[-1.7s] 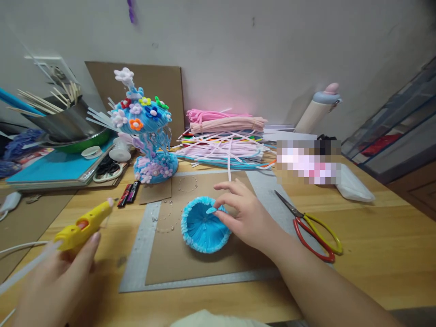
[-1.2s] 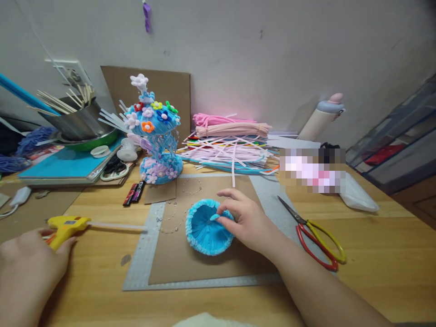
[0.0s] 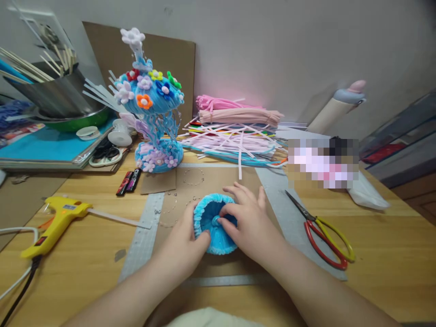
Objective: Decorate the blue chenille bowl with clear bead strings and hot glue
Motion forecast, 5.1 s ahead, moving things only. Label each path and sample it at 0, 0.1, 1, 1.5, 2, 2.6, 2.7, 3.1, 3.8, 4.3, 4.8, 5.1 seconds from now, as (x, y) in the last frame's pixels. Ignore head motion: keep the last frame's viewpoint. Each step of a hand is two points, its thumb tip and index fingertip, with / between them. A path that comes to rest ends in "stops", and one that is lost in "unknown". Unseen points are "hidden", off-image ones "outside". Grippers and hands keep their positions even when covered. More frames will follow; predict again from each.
blue chenille bowl: (215, 224) (215, 224) (206, 217) (204, 223) (204, 223) (204, 219) (206, 212) (214, 214) (207, 240) (212, 202) (203, 195) (200, 198)
small blue chenille coil: (216, 222) (216, 220) (209, 214) hidden hidden (205, 213) (205, 209) (213, 208) hidden hidden hidden hidden
left hand: (206, 230)/(207, 203) (206, 230)/(208, 204) (207, 211)/(195, 197) (203, 216)/(191, 195) (203, 214)/(194, 205) (200, 204)/(194, 198) (194, 199)/(192, 195) (204, 213)/(198, 199) (192, 220)/(187, 201) (208, 231)/(217, 206) (202, 224)/(216, 204) (198, 213)/(201, 197)
right hand: (223, 218)/(222, 220) (222, 217)/(222, 219) (217, 212)/(213, 193) (211, 228)/(205, 200) (209, 229)/(206, 199) (225, 199)/(210, 194) (239, 186)/(212, 189) (219, 210)/(219, 193) (209, 249)/(214, 202) (222, 207)/(218, 196) (242, 187)/(219, 188) (226, 201)/(227, 189)

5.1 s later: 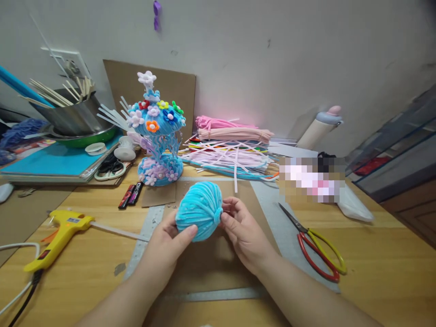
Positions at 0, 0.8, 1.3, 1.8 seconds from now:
blue chenille bowl: (200, 211) (204, 221) (203, 220) (211, 217)
left hand: (198, 224)/(201, 210) (201, 238)/(206, 209) (203, 237)/(206, 209) (199, 242)/(215, 240)
right hand: (223, 214)/(224, 202) (219, 233)/(214, 200) (216, 232)/(215, 199) (223, 209)/(213, 210)

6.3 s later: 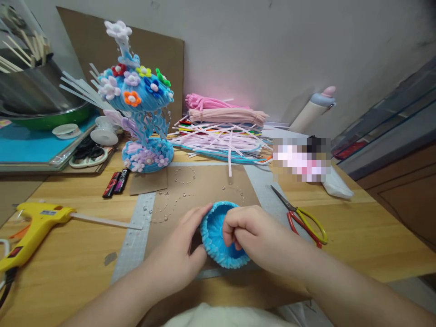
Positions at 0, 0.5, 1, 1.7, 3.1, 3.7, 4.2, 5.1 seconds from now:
blue chenille bowl: (222, 235) (229, 237) (228, 239) (220, 220) (209, 211) (214, 215) (210, 222) (209, 225)
small blue chenille coil: hidden hidden hidden (219, 219) (209, 212) (213, 212) (209, 216) (208, 218)
left hand: (204, 244)/(216, 207) (205, 253)/(217, 209) (191, 241)/(209, 209) (206, 243)/(214, 246) (213, 238)/(212, 243) (184, 205)/(187, 189) (205, 198)/(209, 193) (204, 196)/(203, 200)

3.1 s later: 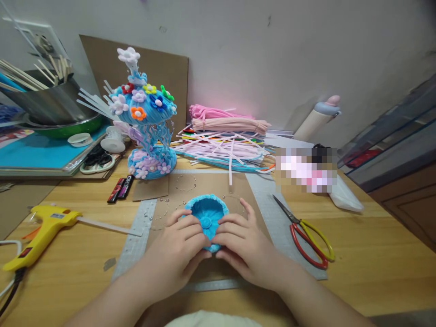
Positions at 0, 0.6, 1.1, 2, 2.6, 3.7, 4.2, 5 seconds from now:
blue chenille bowl: (207, 221) (211, 225) (207, 232) (206, 235) (205, 228) (205, 239) (207, 212) (211, 227)
small blue chenille coil: (206, 222) (210, 223) (207, 226) (206, 228) (204, 228) (204, 235) (206, 210) hidden
left hand: (209, 249)/(209, 254) (182, 214)/(186, 199) (203, 207)/(208, 202) (203, 205)/(203, 209) (200, 200)/(197, 198) (198, 211)/(199, 211) (192, 204)/(194, 193) (221, 270)/(216, 241)
right hand: (218, 250)/(214, 248) (241, 210)/(233, 202) (216, 208)/(212, 207) (210, 206)/(206, 207) (229, 188)/(225, 198) (217, 216)/(208, 212) (216, 200)/(215, 187) (232, 193)/(225, 197)

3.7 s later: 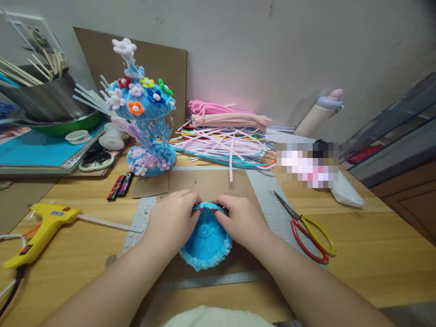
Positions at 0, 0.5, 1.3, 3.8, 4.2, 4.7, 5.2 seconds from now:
yellow hot glue gun: (49, 224) (49, 224) (49, 224) (65, 204) (143, 220) (161, 223) (174, 221)
blue chenille bowl: (205, 235) (207, 208) (211, 223) (212, 230) stops
small blue chenille coil: (204, 231) (206, 206) hidden (211, 228) stops
clear bead string: hidden hidden (228, 197) (246, 193) (232, 207) (227, 213) (225, 216)
left hand: (197, 207)/(199, 207) (191, 200)/(194, 190) (221, 266)/(216, 237) (69, 232)/(79, 219) (132, 261)/(163, 233) (161, 230)/(172, 239) (164, 227)/(179, 252)
right hand: (217, 212)/(208, 208) (216, 196)/(215, 183) (232, 189)/(225, 193) (247, 191)/(244, 191) (233, 206)/(231, 206) (227, 212)/(229, 216) (227, 216)/(229, 218)

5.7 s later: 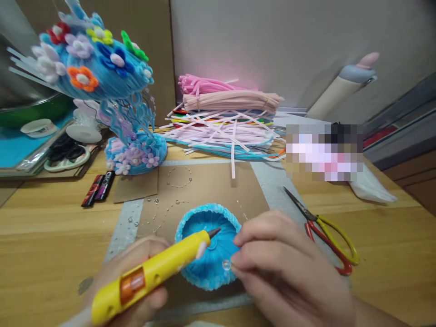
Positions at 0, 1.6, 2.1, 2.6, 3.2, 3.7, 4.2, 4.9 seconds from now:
yellow hot glue gun: (155, 272) (142, 266) (129, 253) (117, 251) (18, 129) (141, 231) (148, 238) (156, 246)
clear bead string: (227, 265) (242, 296) hidden hidden (232, 209) (232, 201) (227, 214) (228, 230)
left hand: (167, 287)/(170, 274) (145, 277)/(160, 286) (132, 255)/(152, 268) (122, 253)/(150, 260) (19, 140)/(32, 123) (130, 234)/(159, 237) unknown
right hand: (239, 267)/(235, 273) (279, 312)/outside unknown

